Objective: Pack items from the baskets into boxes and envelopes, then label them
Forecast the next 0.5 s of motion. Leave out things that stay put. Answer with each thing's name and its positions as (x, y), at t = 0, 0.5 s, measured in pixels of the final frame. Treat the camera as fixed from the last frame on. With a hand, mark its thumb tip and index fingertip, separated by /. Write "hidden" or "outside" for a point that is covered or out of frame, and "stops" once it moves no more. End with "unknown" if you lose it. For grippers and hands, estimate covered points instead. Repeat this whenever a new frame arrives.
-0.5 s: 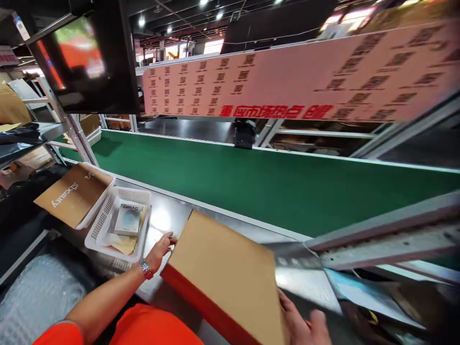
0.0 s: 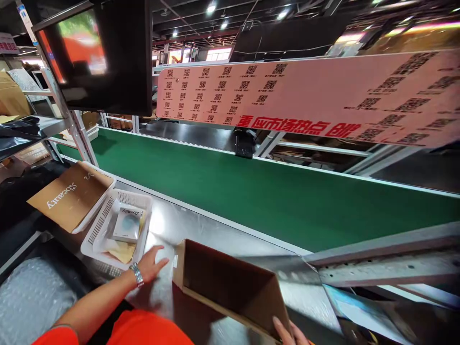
brown cardboard box: (221, 284) (210, 272)
left hand: (166, 256)/(164, 248) (138, 227)/(123, 217)

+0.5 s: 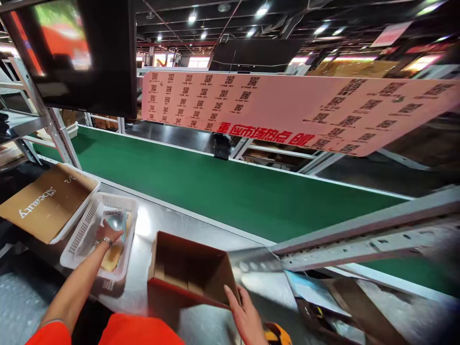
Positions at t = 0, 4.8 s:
small white and teal product box: (114, 225) (186, 304)
left hand: (123, 231)/(107, 222) (183, 297)/(195, 291)

